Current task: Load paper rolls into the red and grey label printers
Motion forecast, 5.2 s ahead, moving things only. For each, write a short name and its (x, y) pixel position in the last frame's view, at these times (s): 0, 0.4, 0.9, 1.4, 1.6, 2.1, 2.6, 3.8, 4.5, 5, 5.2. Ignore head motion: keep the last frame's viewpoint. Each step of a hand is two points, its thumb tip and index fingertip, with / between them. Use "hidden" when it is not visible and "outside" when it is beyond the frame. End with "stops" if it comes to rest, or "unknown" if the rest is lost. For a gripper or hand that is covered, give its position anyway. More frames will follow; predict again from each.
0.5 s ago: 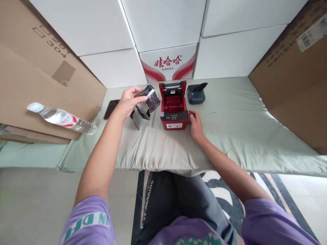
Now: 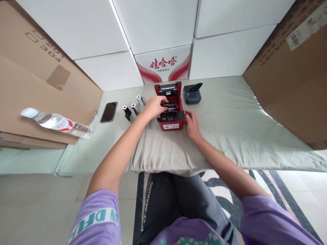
red label printer: (171, 112) (171, 112) (171, 112) (171, 112) (170, 111) (171, 112) (170, 113) (166, 97) stops
left hand: (166, 108)/(169, 104) (165, 110)/(169, 109) (170, 105)/(168, 107) (166, 113)/(169, 114) (167, 114)/(169, 115) (161, 111)/(164, 109) (161, 110)/(160, 103) (153, 99)/(153, 94) (152, 104)/(155, 99) (155, 106)/(158, 99) (155, 106)/(158, 99)
right hand: (187, 114)/(184, 112) (187, 114)/(185, 112) (187, 113)/(185, 112) (187, 100)/(186, 97) (180, 88)/(179, 83) (179, 102)/(179, 95) (178, 105)/(179, 95) (175, 102)/(178, 93) (180, 100)/(182, 106) (187, 99)/(198, 92) (185, 102)/(199, 91)

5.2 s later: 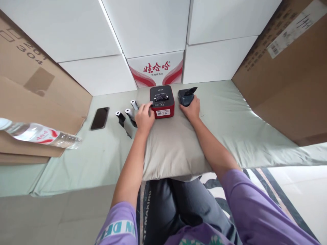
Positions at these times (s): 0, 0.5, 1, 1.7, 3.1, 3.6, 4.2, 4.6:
small grey label printer: (186, 97) (178, 134) (173, 136) (174, 136) (173, 133) stops
black paper roll: hidden hidden hidden hidden (176, 129) (133, 119) (113, 123) (118, 123)
black paper roll: (120, 116) (120, 116) (120, 116) (120, 116) (120, 116) (120, 116) (120, 116) (135, 117)
left hand: (151, 111)/(154, 104) (166, 134)/(170, 123) (162, 147)/(164, 128) (160, 145)/(167, 130) (169, 131)/(170, 129) (126, 113)/(121, 110) (115, 121)/(110, 116) unknown
right hand: (181, 106)/(193, 95) (172, 142)/(187, 125) (167, 148)/(181, 128) stops

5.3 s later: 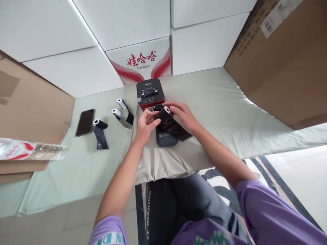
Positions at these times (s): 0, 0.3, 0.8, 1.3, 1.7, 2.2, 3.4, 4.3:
black paper roll: (163, 115) (158, 119) (163, 122) (163, 121) (163, 124) (164, 126) hidden hidden
left hand: (160, 118)/(154, 115) (162, 121)/(158, 118) (159, 122)/(160, 118) (159, 123)/(161, 117) (159, 124)/(161, 122) (160, 126)/(162, 123) (160, 125)/(156, 124) (154, 120)/(155, 121)
right hand: (170, 105)/(163, 106) (164, 119)/(156, 113) (163, 122)/(163, 118) (164, 121)/(167, 118) (166, 123)/(164, 122) (169, 124)/(165, 123) (168, 123)/(163, 117) (174, 147)/(172, 122)

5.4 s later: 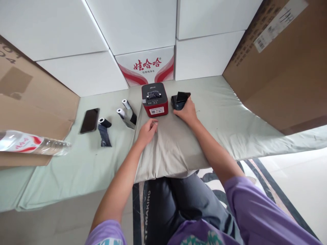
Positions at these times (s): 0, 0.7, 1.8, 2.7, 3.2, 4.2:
left hand: (157, 123)/(159, 123) (157, 124)/(159, 126) (166, 124)/(167, 122) (173, 112)/(172, 103) stops
right hand: (172, 107)/(183, 93) (185, 100)/(182, 97) (190, 100)/(190, 99) (186, 100)/(183, 95) stops

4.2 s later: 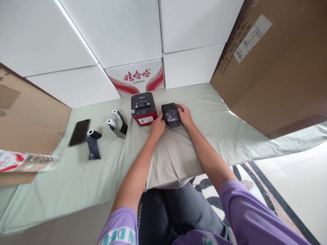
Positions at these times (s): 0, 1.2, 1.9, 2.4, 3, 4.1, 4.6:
left hand: (162, 121)/(163, 112) (161, 120)/(163, 111) (113, 131)/(109, 125) (153, 126)/(155, 120) (163, 119)/(162, 114) (162, 115)/(167, 118) (161, 125)/(166, 115)
right hand: (176, 108)/(174, 104) (179, 110)/(174, 106) (182, 109)/(179, 108) (177, 108)/(176, 104) (165, 121)/(177, 102) (167, 129)/(177, 102) (165, 128)/(178, 104)

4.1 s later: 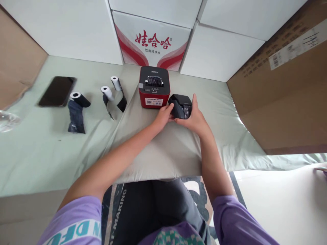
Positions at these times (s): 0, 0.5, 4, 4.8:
black paper roll: (80, 100) (80, 100) hidden (189, 99)
left hand: (174, 102)/(177, 107) (168, 113)/(177, 103) unknown
right hand: (175, 120)/(195, 93) (173, 118)/(195, 95) (195, 102)/(191, 103) (196, 103)/(190, 102)

